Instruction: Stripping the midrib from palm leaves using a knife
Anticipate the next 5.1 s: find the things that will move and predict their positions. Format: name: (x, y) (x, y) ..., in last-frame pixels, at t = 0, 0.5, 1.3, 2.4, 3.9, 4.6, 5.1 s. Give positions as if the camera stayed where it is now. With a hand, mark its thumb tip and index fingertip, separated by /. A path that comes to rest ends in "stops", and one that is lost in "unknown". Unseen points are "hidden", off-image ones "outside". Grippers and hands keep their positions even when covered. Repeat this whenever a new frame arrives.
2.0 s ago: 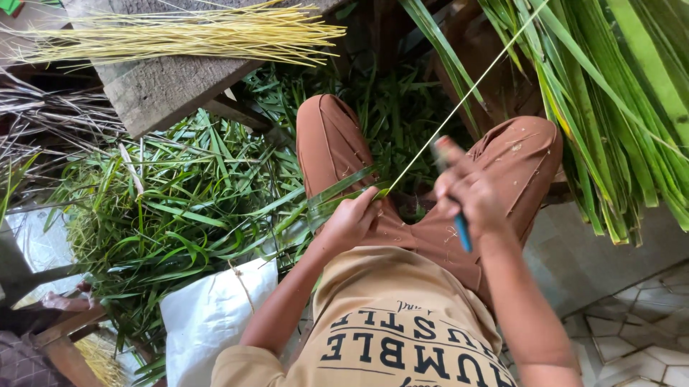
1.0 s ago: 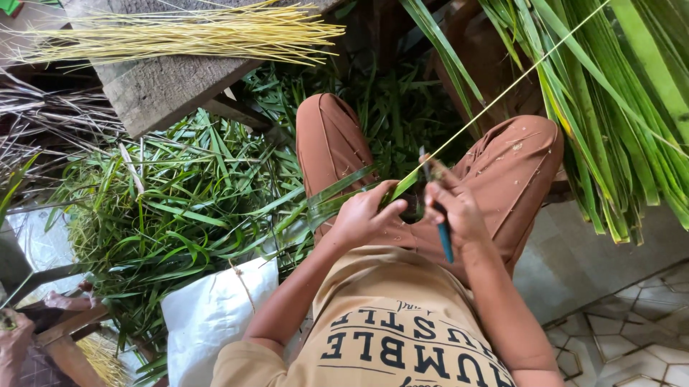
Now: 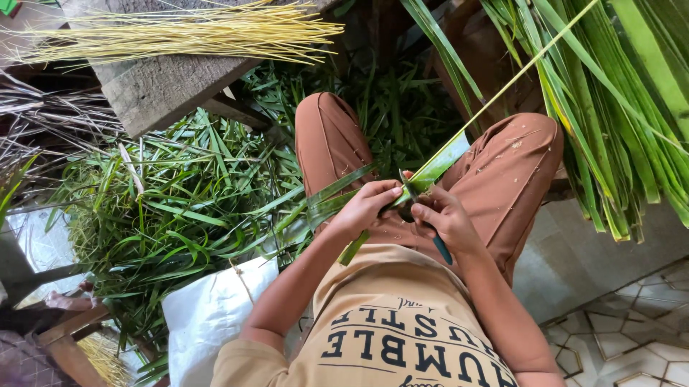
blue-handled knife: (424, 215) (429, 211) (443, 196) (423, 215) (475, 195) (473, 195) (425, 221)
thin palm leaf midrib: (495, 97) (486, 97) (447, 90) (474, 97) (475, 105) (518, 94) (500, 92)
left hand: (397, 191)/(399, 203) (404, 201)/(409, 186) (393, 196)/(397, 179) (395, 200)/(395, 202) (380, 215)/(383, 219) (376, 213)/(390, 195) (382, 204)/(395, 184)
right hand: (411, 203)/(415, 198) (418, 199)/(415, 175) (431, 180)/(437, 141) (413, 203)/(410, 172) (469, 165)/(468, 128) (470, 171)/(461, 136) (417, 208)/(411, 175)

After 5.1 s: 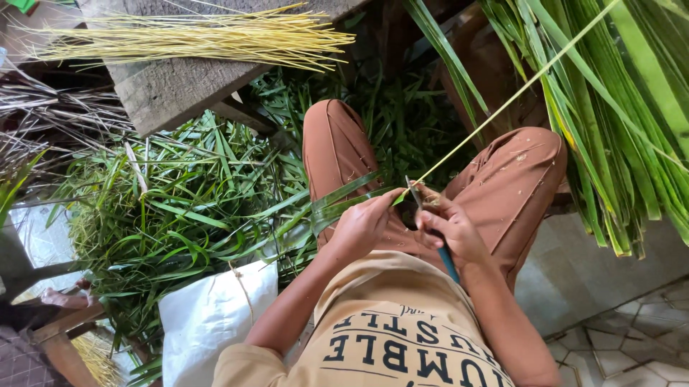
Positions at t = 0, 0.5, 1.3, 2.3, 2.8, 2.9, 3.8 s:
blue-handled knife: (431, 227) (448, 220) (451, 220) (434, 218) (433, 220) (435, 219) (435, 212)
thin palm leaf midrib: (508, 102) (483, 92) (490, 83) (509, 98) (530, 106) (540, 109) (504, 105)
left hand: (389, 209)/(401, 190) (402, 180)/(410, 161) (425, 165)/(425, 143) (418, 197)/(417, 185) (420, 197)/(421, 198) (420, 198)/(422, 199) (419, 205)/(422, 200)
right hand: (423, 214)/(418, 181) (441, 203)/(439, 165) (444, 201)/(441, 166) (427, 211)/(422, 174) (425, 209)/(420, 181) (424, 211)/(421, 187) (428, 207)/(425, 183)

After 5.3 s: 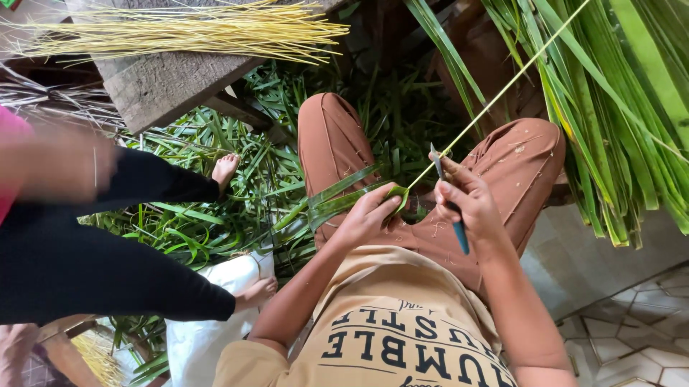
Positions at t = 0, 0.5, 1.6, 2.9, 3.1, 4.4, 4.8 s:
blue-handled knife: (449, 199) (482, 187) (450, 204) (469, 191) (473, 187) (480, 219) (498, 203)
thin palm leaf midrib: (495, 99) (457, 110) (467, 105) (494, 98) (485, 102) (390, 151) (443, 168)
left hand: (398, 200)/(404, 208) (384, 203)/(392, 205) (399, 207)/(406, 198) (386, 203)/(391, 210) (377, 212)/(382, 216) (448, 193)/(449, 184) (445, 169)/(450, 164)
right hand: (443, 185)/(439, 155) (476, 160)/(479, 121) (437, 188)/(434, 148) (465, 171)/(449, 138) (472, 163)/(457, 129) (484, 189)/(484, 161) (502, 176)/(506, 143)

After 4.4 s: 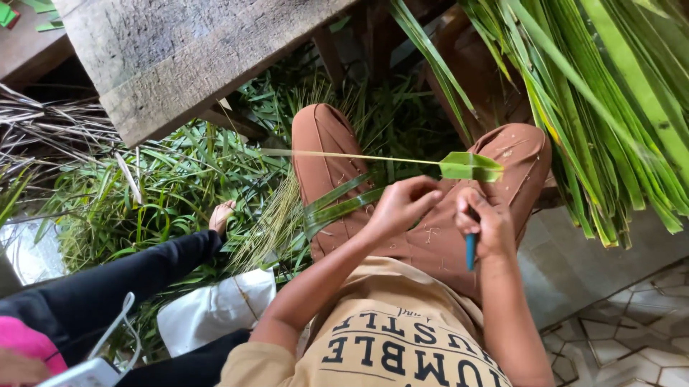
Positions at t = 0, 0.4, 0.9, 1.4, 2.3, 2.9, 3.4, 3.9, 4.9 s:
blue-handled knife: (472, 224) (489, 208) (461, 199) (455, 182) (424, 210) (439, 202) (439, 204) (443, 196) (427, 217)
thin palm leaf midrib: (382, 158) (434, 174) (420, 183) (400, 203) (403, 185) (405, 195) (404, 199) (399, 203) (409, 187)
left hand: (440, 199)/(441, 190) (437, 176)/(441, 171) (429, 187)/(437, 179) (399, 214)/(405, 206) (402, 193)/(406, 187) (402, 203)/(407, 198) (398, 210)/(404, 203) (393, 213)/(398, 207) (406, 195)/(410, 190)
right hand: (475, 194)/(475, 167) (492, 182)/(495, 149) (453, 187)/(474, 145) (444, 165)/(445, 134) (416, 193)/(415, 168) (430, 187)/(445, 150) (425, 194)/(449, 144) (434, 179)/(438, 152) (422, 194)/(420, 168)

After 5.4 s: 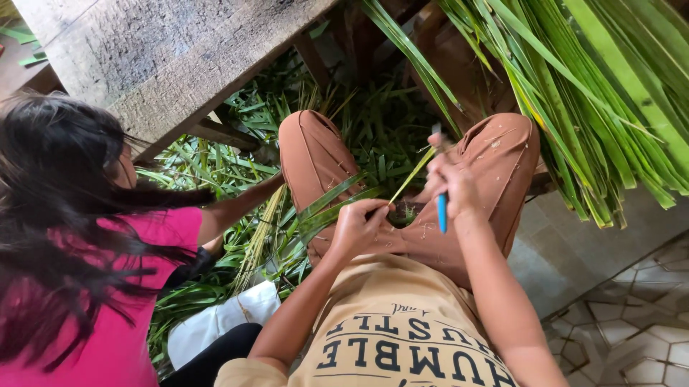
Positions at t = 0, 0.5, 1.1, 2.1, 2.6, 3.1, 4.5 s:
blue-handled knife: (440, 183) (420, 210) (435, 185) (440, 189) (422, 215) (453, 199) (472, 183)
thin palm leaf midrib: (392, 200) (396, 186) (385, 201) (389, 201) (385, 194) (382, 209) (349, 185)
left hand: (388, 215)/(393, 209) (391, 193)/(397, 189) (383, 210)/(389, 206) (387, 206)/(390, 201) (387, 202)/(391, 197) (383, 217)/(386, 212) (367, 181)/(372, 175)
right hand: (435, 158)/(434, 132) (412, 195)/(409, 167) (428, 162)/(422, 138) (437, 164)/(431, 146) (409, 195)/(401, 168) (444, 167)/(436, 143) (469, 148)/(461, 158)

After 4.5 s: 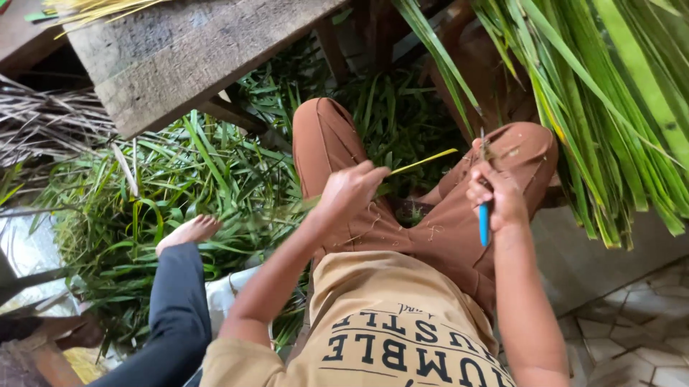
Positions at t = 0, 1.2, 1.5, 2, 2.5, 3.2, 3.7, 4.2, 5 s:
blue-handled knife: (483, 189) (503, 188) (515, 173) (609, 132) (607, 147) (624, 128) (499, 142) (476, 167) (446, 191)
thin palm leaf midrib: (377, 176) outside (213, 11) stops
long green palm leaf: hidden hidden hidden hidden hidden (586, 46) (488, 77) (481, 70) (519, 67)
green leaf strips: (318, 207) (318, 207) (318, 207) (397, 153) (354, 78) (325, 87) stops
left hand: (378, 178)/(384, 173) (318, 21)/outside (400, 103)/(405, 89) (370, 177)/(376, 153) (314, 95)/(323, 76) (402, 153)/(409, 129) (463, 158)/(476, 166) (424, 174)/(434, 178) (430, 165)/(431, 161)
right hand: (484, 155)/(475, 164) (492, 175)/(498, 149) (490, 166)/(490, 141) (601, 122)/(611, 113) (597, 125)/(601, 126) (606, 116)/(612, 115) (509, 121)/(493, 124) (500, 135)/(455, 137) (435, 164)/(432, 149)

